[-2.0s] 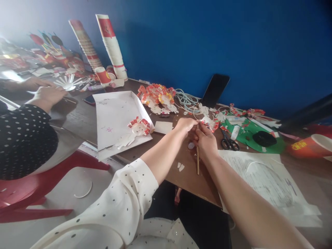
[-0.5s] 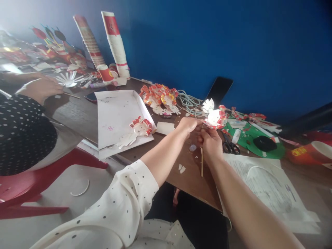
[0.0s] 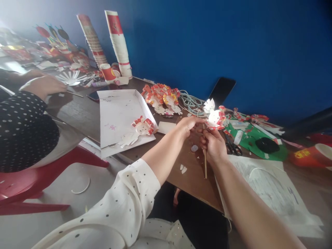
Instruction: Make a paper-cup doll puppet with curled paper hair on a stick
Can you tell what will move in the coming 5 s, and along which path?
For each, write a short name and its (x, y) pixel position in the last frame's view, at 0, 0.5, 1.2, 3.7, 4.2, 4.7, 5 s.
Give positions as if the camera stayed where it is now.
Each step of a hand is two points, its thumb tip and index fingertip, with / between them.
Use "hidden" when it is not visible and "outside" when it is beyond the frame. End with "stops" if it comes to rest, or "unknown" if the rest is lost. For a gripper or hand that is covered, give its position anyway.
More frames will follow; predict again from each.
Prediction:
paper doll with red curled hair: (215, 117) (216, 119) (213, 119) (202, 110) (221, 117) (216, 125) (214, 124)
thin wooden stick: (205, 161) (205, 162) (206, 163) (202, 144) (197, 154) (199, 150) (197, 150)
right hand: (202, 130)/(204, 129) (201, 130)/(204, 129) (201, 131)/(203, 130) (208, 128)/(211, 122) (223, 121)/(225, 119) (220, 127)/(220, 125) (218, 125)/(219, 119)

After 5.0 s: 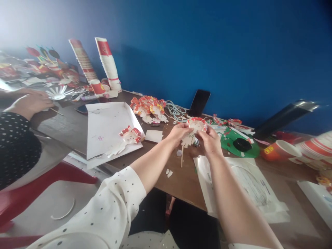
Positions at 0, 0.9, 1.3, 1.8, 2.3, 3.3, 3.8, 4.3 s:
paper doll with red curled hair: (194, 129) (193, 134) (193, 134) (193, 135) (193, 136) (194, 141) stops
left hand: (195, 129)/(191, 128) (193, 125)/(192, 121) (192, 125)/(192, 120) (191, 124)/(192, 120) (193, 126)/(193, 120) (193, 129)/(198, 124) (193, 130)/(199, 123) (194, 130)/(200, 127)
right hand: (197, 130)/(198, 125) (195, 134)/(195, 129) (194, 134)/(195, 129) (195, 135)/(196, 129) (194, 136)/(194, 131) (194, 137)/(195, 134) (194, 137)/(194, 134) (193, 133)/(193, 132)

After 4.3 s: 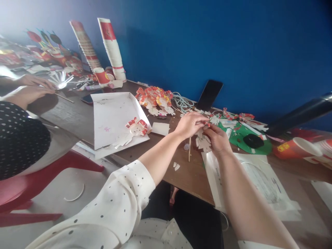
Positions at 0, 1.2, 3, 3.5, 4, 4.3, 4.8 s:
paper doll with red curled hair: (203, 138) (206, 125) (203, 125) stops
right hand: (203, 127)/(202, 125) (213, 124)/(214, 123) unknown

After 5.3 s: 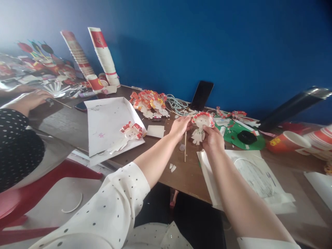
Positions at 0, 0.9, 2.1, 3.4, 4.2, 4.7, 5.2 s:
left hand: (191, 115)/(192, 116) (194, 125)/(196, 117) (198, 126)/(196, 123) (197, 125)/(193, 124) stops
right hand: (203, 125)/(207, 124) (204, 126)/(209, 123) (203, 126)/(208, 125) (200, 127)/(204, 126) (200, 126)/(203, 126) (199, 126)/(200, 125) (198, 127)/(199, 126)

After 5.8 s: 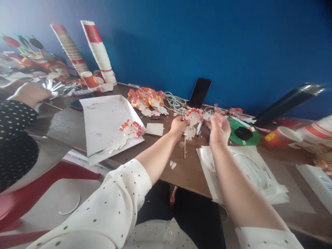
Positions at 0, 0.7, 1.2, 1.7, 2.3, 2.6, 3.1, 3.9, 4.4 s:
white and pink marker: (243, 123) (243, 123) (243, 123) (243, 123) (243, 123) (240, 116) (220, 101) (219, 117) (207, 122)
right hand: (212, 115)/(214, 112) (230, 120)/(228, 122) (217, 128)/(220, 133) (215, 127)/(221, 128) unknown

